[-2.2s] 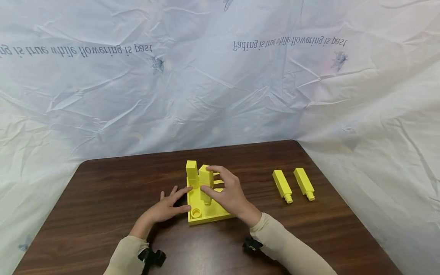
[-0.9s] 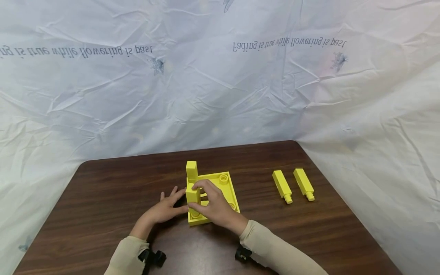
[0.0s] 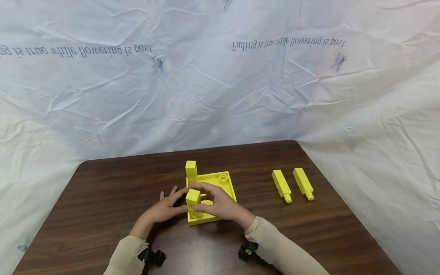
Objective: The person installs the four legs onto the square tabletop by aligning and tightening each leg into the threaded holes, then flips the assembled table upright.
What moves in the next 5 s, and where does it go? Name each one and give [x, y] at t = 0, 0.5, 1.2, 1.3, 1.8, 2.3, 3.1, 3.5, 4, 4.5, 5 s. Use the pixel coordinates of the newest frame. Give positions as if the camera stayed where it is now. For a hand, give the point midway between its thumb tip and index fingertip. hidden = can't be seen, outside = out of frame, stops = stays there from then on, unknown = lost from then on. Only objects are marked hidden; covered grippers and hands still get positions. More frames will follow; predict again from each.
right hand: [191, 198] [192, 205] [190, 208] [190, 208] [192, 197] [194, 198] [191, 206] [189, 206] [191, 200] stops

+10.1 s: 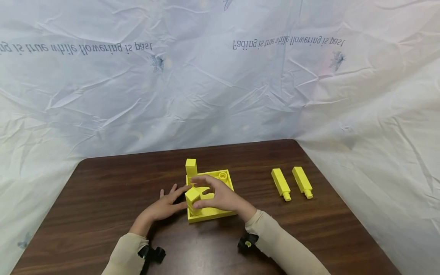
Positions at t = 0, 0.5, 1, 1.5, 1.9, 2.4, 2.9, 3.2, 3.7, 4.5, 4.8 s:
right hand: [192, 193] [190, 199] [190, 200] [188, 200] [188, 200] [187, 200] [192, 197] [190, 198] [188, 200] [186, 198] [188, 192]

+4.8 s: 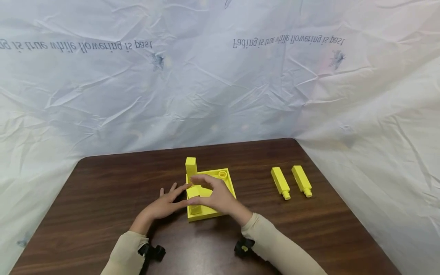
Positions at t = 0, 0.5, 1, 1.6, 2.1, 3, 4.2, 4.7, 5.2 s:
yellow square table leg: [280, 183] [280, 183] [280, 183] [280, 183] [280, 183] [281, 183] [263, 171] [248, 160] [235, 155]
right hand: [188, 191] [189, 197] [189, 197] [189, 197] [219, 169] [277, 177] [263, 162] [248, 155] [236, 150]

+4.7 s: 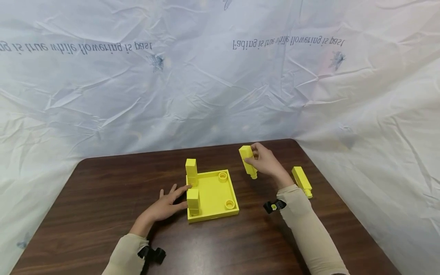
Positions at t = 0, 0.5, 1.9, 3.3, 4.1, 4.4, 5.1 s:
yellow square table leg: [248, 161] [235, 156] [224, 166] stops
right hand: [248, 156] [236, 151] [226, 163] [221, 167] [225, 159] [225, 161] [225, 166]

